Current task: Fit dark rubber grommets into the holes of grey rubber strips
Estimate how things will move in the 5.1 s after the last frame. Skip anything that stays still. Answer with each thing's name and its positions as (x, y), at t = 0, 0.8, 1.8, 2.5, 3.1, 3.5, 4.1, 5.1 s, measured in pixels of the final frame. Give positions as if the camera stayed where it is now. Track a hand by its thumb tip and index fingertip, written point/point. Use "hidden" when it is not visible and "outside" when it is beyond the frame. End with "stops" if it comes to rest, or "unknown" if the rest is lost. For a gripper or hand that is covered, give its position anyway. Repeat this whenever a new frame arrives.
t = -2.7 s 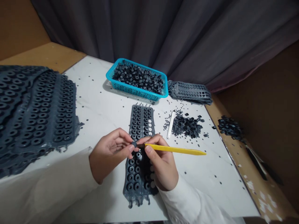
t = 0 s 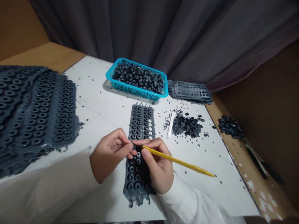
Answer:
yellow craft knife: (175, 161) (178, 162) (176, 164) (177, 159) (174, 161) (175, 162) (178, 169) (182, 151)
left hand: (134, 145)/(126, 146) (135, 149)/(128, 150) (134, 145)/(126, 146) (134, 143)/(129, 142) (136, 144)/(129, 145) (136, 144)/(129, 145) (136, 145)/(128, 146) (137, 148)/(134, 146)
right hand: (145, 148)/(146, 150) (146, 145)/(146, 147) (144, 148)/(146, 151) (147, 147)/(148, 149) (144, 147)/(146, 149) (145, 148)/(146, 150) (144, 149)/(144, 152) (154, 141)/(156, 144)

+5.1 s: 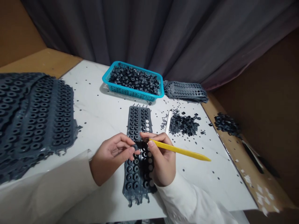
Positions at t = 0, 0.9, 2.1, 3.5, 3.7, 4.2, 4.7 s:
yellow craft knife: (177, 149) (178, 158) (179, 163) (178, 171) (177, 160) (190, 129) (190, 128)
left hand: (135, 148)/(131, 146) (135, 145)/(137, 146) (136, 146)/(131, 146) (136, 147)/(129, 148) (136, 145)/(130, 145) (139, 82)/(136, 81) (147, 117)/(145, 114)
right hand: (150, 141)/(152, 143) (146, 146)/(148, 148) (145, 149)/(146, 150) (144, 147)/(144, 150) (148, 139)/(149, 141) (169, 121)/(171, 130) (172, 121)/(171, 121)

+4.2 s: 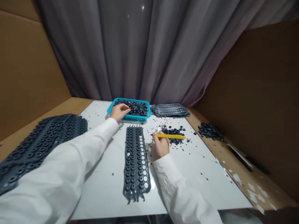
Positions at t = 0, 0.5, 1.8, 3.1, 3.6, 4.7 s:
yellow craft knife: (169, 136) (170, 136) (155, 132) (156, 131) (154, 131) (153, 131)
left hand: (131, 110)/(130, 110) (138, 132)/(138, 130) (139, 135)/(142, 134) (140, 135)/(142, 135) (141, 134)/(141, 136) (141, 131)/(140, 133)
right hand: (154, 133)/(157, 140) (156, 132)/(156, 133) (148, 131)/(146, 133) stops

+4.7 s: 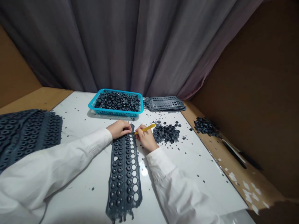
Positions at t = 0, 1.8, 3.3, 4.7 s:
yellow craft knife: (145, 129) (106, 118) (148, 199) (150, 201)
grey perforated rubber strip: (125, 168) (110, 171) stops
left hand: (132, 129)/(131, 132) (89, 212)/(92, 214) (121, 199)/(118, 206) (122, 178)/(122, 179)
right hand: (139, 130)/(137, 133) (104, 116)/(110, 112) (133, 194)/(136, 206) (132, 191)/(135, 203)

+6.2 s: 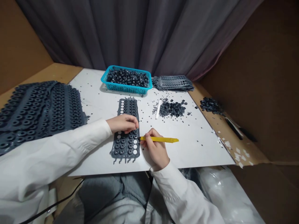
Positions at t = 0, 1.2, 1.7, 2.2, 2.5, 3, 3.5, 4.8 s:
yellow craft knife: (158, 139) (159, 166) (162, 134) (158, 136) (157, 133) (164, 130) (166, 130) (147, 167)
small bunch of dark grommets: (135, 126) (129, 122) (137, 131) (130, 108) (126, 96) (119, 76) hidden hidden
left hand: (134, 129)/(138, 129) (135, 118)/(131, 120) (136, 133)/(138, 134) (135, 135)/(135, 134) (136, 132)/(135, 136) (124, 78)/(123, 78) (118, 73)/(116, 67) (122, 153)/(121, 156)
right hand: (146, 133)/(147, 139) (147, 148)/(139, 147) (148, 130)/(149, 135) (146, 131)/(146, 137) (146, 132)/(147, 137) (152, 123)/(151, 129) (153, 125)/(153, 130) (132, 161)/(134, 166)

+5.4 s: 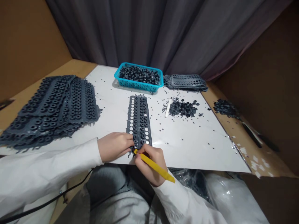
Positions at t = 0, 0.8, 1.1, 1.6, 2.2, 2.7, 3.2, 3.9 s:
yellow craft knife: (153, 165) (163, 166) (162, 160) (158, 155) (154, 159) (154, 157) (153, 155) (150, 158)
dark rubber grommet: hidden hidden hidden hidden (131, 141) (123, 111) (126, 131) hidden
left hand: (130, 148)/(131, 148) (128, 133)/(127, 134) (128, 135)/(128, 139) (120, 138)/(124, 136) (131, 143)/(134, 143) (124, 115)/(124, 116) (127, 136)/(131, 135) (133, 136)/(132, 138)
right hand: (140, 156)/(141, 158) (142, 153)/(143, 157) (140, 149)/(143, 147) (138, 149)/(141, 151) (138, 151)/(141, 154) (138, 151)/(141, 153) (137, 144)/(138, 148) (137, 147)/(139, 150)

